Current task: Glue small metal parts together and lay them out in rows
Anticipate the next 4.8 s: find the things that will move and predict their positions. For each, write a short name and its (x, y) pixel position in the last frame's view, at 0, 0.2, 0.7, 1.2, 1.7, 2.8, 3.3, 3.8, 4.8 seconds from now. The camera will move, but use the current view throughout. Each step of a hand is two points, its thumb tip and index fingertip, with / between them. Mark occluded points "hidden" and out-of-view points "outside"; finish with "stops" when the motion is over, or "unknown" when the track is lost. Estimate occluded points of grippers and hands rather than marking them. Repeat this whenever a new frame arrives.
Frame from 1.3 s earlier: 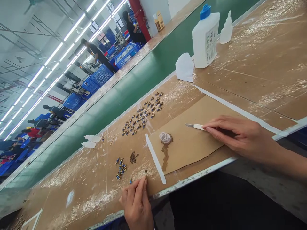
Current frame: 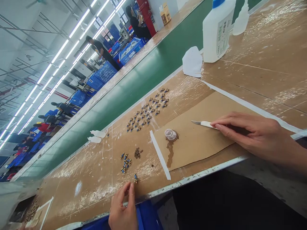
small blue and gold metal part: (136, 178) (135, 177) (138, 165) (141, 151) (154, 141) (166, 129) (168, 128) (161, 142) (150, 166)
left hand: (132, 185)/(130, 183) (137, 179)/(134, 177) (132, 172)/(129, 167) (138, 154)/(133, 153) (153, 140)/(146, 139) (167, 130)/(160, 131) (168, 128)/(161, 130) (146, 167)/(142, 168) (149, 165)/(144, 169)
right hand: (219, 128)/(213, 126) (219, 128)/(213, 127) (221, 127)/(213, 125) (224, 125)/(214, 124) (231, 121)/(217, 122) (232, 120)/(221, 120) (233, 120)/(222, 119) (230, 123)/(221, 120) (230, 122)/(221, 121)

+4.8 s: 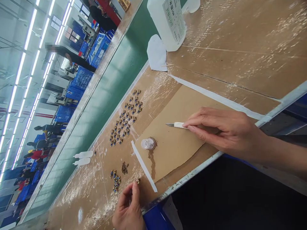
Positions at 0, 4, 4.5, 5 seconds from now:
small blue and gold metal part: (138, 181) hidden (137, 99) hidden
right hand: (193, 128)/(184, 129) (186, 198)/(175, 195) (195, 118)/(186, 121) (196, 118)/(188, 118)

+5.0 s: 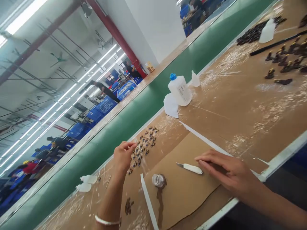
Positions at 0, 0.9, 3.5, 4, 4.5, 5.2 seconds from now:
left hand: (137, 144)/(136, 146) (134, 207)/(136, 208) outside/(145, 224) unknown
right hand: (201, 164)/(195, 163) (198, 168)/(194, 166) (196, 170)/(195, 168) stops

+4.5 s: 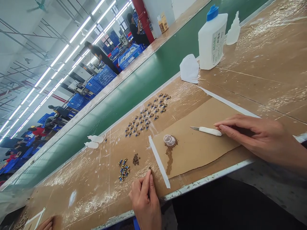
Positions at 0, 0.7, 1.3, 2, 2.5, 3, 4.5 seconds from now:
small blue and gold metal part: hidden hidden hidden hidden (120, 163) (119, 160) (168, 134)
right hand: (222, 128)/(217, 128) (222, 128)/(216, 129) (222, 128)/(217, 128) (222, 131)/(217, 127) (222, 131)/(217, 126) (225, 128)/(218, 127) (233, 124)/(222, 124)

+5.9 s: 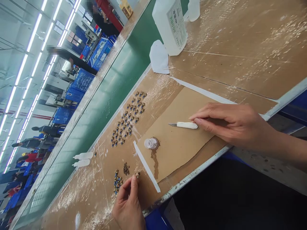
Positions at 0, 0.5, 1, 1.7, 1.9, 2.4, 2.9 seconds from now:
left hand: (134, 176)/(132, 178) (136, 176)/(133, 178) (137, 173)/(134, 175) (138, 173)/(136, 174) stops
right hand: (200, 120)/(190, 124) (200, 121)/(190, 123) (199, 121)/(190, 124) (150, 194)/(143, 180) (150, 191)/(142, 177) (149, 192)/(141, 176) (150, 192)/(140, 175)

